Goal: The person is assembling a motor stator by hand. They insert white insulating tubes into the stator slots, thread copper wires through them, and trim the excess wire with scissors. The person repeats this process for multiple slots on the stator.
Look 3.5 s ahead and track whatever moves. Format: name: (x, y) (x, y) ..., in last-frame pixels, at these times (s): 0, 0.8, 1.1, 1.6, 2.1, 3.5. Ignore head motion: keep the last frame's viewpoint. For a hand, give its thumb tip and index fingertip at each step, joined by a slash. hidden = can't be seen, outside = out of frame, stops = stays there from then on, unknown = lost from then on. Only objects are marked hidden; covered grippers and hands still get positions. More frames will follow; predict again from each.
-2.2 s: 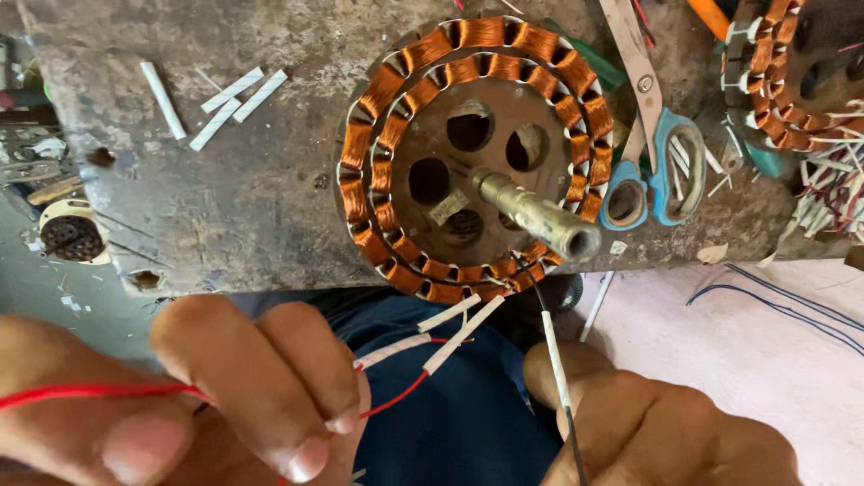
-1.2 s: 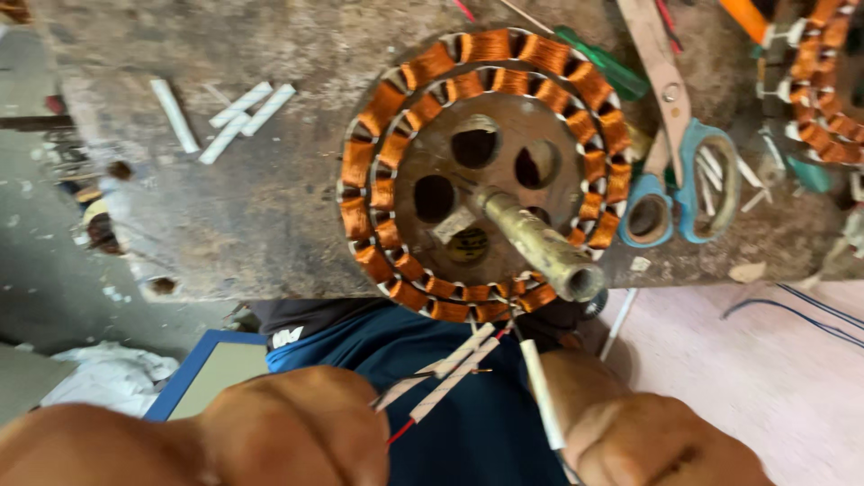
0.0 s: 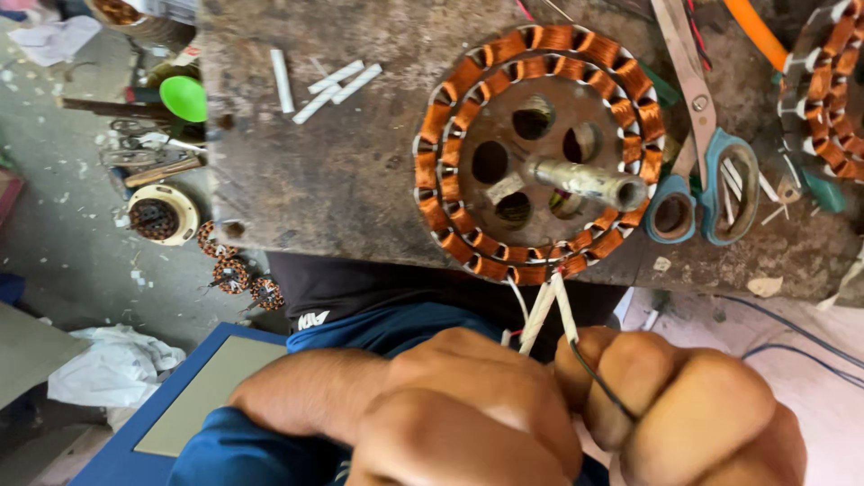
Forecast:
copper-wound stator with shaft and lead wires: (539, 154) (533, 160) (528, 154) (537, 166) (559, 143) (545, 172)
left hand: (538, 388)/(541, 435) (603, 450)/(600, 478) (592, 431)/(577, 450) (486, 460)/(490, 466) (618, 455)/(581, 426) (488, 456)/(479, 467)
right hand: outside/(665, 467) (748, 484)/(719, 452) (751, 475)/(728, 447) (752, 483)/(728, 450) (730, 401)/(721, 373) (746, 423)/(721, 437)

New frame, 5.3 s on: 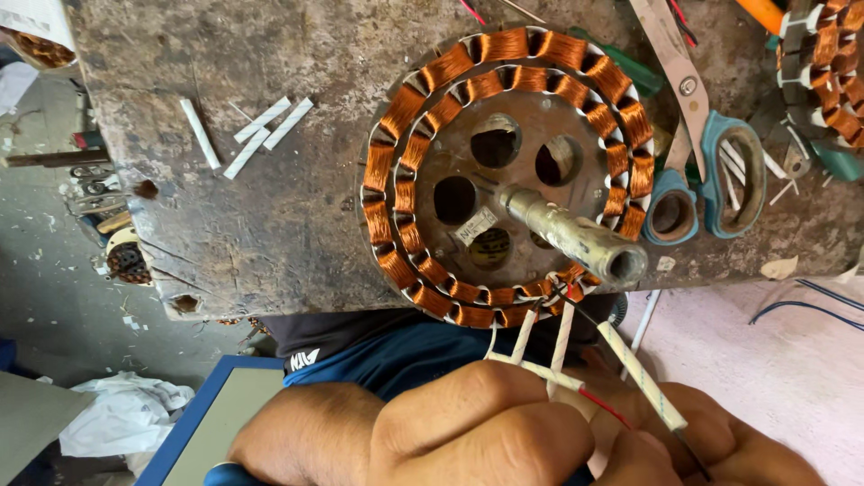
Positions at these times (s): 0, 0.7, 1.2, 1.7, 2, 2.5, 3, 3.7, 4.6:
copper-wound stator with shaft and lead wires: (508, 178) (527, 181) (536, 181) (545, 229) (534, 288) outside outside outside outside
left hand: (614, 392)/(630, 449) (576, 432)/(613, 435) (633, 446)/(640, 452) outside outside/(586, 482) outside unknown
right hand: outside outside outside outside outside/(741, 472) outside outside outside (664, 472)/(765, 465)

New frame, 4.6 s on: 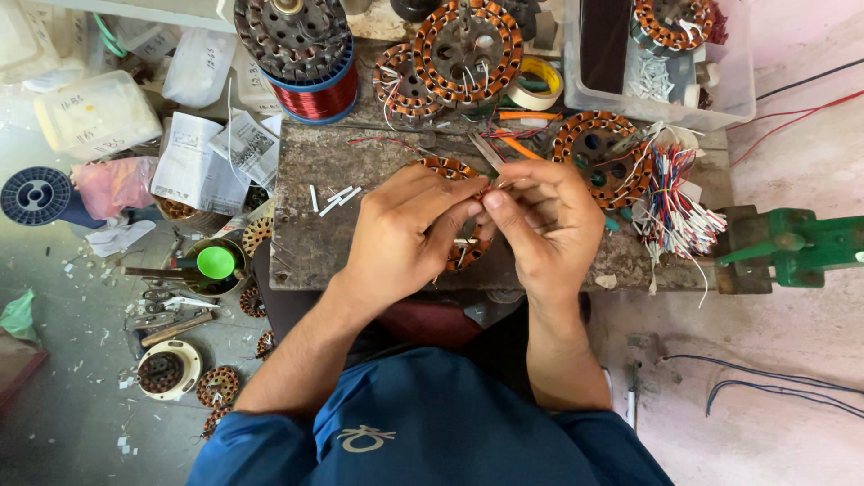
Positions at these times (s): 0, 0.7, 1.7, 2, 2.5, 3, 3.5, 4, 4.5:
copper-wound stator with shaft and lead wires: (443, 213) (444, 205) (448, 204) (445, 197) stops
left hand: (473, 207)/(483, 176) (477, 192)/(476, 148) (471, 182)/(466, 137) (487, 198)/(480, 156) (495, 218)/(492, 200) (491, 226)/(498, 192) (488, 201)/(493, 188) (486, 192)/(487, 181) (498, 226)/(502, 217)
right hand: (495, 193)/(509, 173) (493, 196)/(498, 186) (511, 189)/(511, 179) (509, 196)/(506, 186) (517, 206)/(516, 192) (507, 219)/(512, 209) (509, 208)/(541, 165) (517, 201)/(524, 192) (505, 222)/(510, 215)

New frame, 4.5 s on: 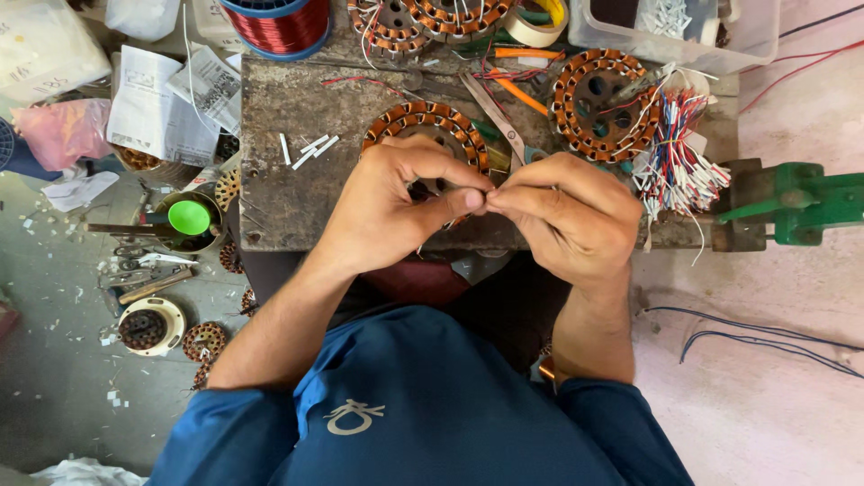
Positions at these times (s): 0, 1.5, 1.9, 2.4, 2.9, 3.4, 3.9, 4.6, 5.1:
left hand: (483, 201)/(489, 191) (481, 187)/(482, 181) (474, 193)/(476, 178) (479, 203)/(478, 191) (480, 212)/(496, 185) (486, 214)/(494, 198) (487, 209)/(488, 193) (492, 213)/(495, 199) (497, 125)/(493, 116)
right hand: (491, 197)/(497, 191) (502, 170)/(500, 167) (497, 180)/(502, 178) (499, 190)/(511, 186) (513, 204)/(515, 201) (504, 202)/(507, 203) (504, 196)/(514, 192) (515, 205)/(511, 201) (536, 171)/(547, 156)

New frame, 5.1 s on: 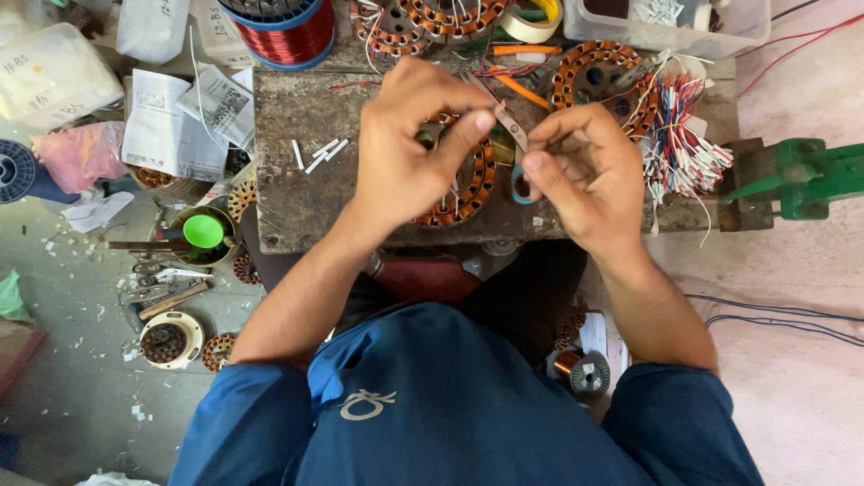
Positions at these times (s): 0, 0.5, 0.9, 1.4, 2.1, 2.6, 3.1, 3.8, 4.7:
copper-wound stator with shaft and lead wires: (435, 166) (439, 166) (432, 164) (434, 165) (436, 163) (432, 164) (336, 133) (174, 242) (195, 320)
left hand: (490, 119)/(485, 109) (455, 68)/(454, 58) (322, 129)/(330, 86) (416, 196)/(414, 177) (400, 177)/(406, 154) (468, 155)/(452, 124) (305, 124)/(285, 124) (158, 224)/(138, 228) (185, 336)/(174, 337)
right hand: (530, 162)/(540, 147) (431, 221)/(465, 181) (451, 198)/(469, 163) (463, 194)/(482, 166) (485, 212)/(505, 195) (499, 218)/(526, 197) (499, 225)/(526, 199) (340, 184)/(292, 162) (319, 267)/(289, 247)

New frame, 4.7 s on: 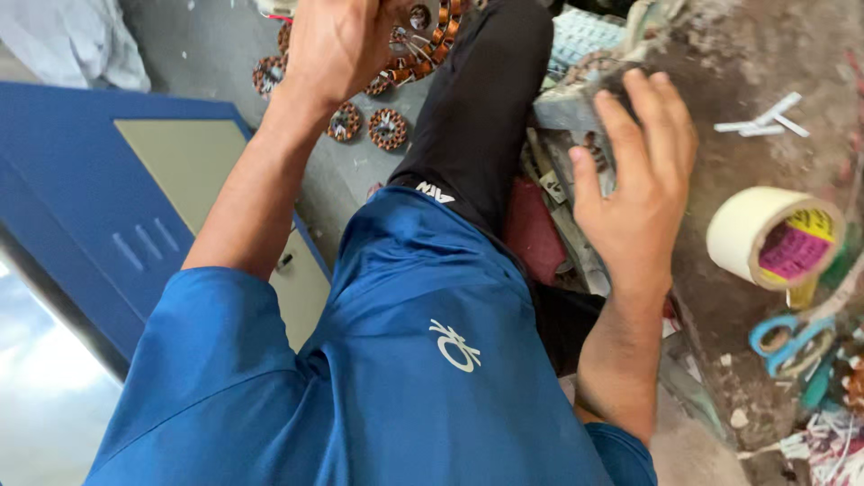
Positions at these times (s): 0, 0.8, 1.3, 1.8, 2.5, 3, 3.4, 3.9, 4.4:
copper-wound stator with shaft and lead wires: (409, 30) (338, 133) (333, 120) (309, 162) hidden hidden hidden hidden hidden
masking tape roll with yellow and pink core: (776, 239) (776, 239) (776, 239) (776, 239) (776, 239) (776, 239) (776, 239) (848, 245) (823, 249)
left hand: (381, 27)/(374, 17) (346, 144)/(333, 132) (348, 134)/(331, 131) (354, 138)/(352, 132) (773, 240)/(763, 211) outside (797, 281)/outside (787, 267)/outside (782, 248)/outside

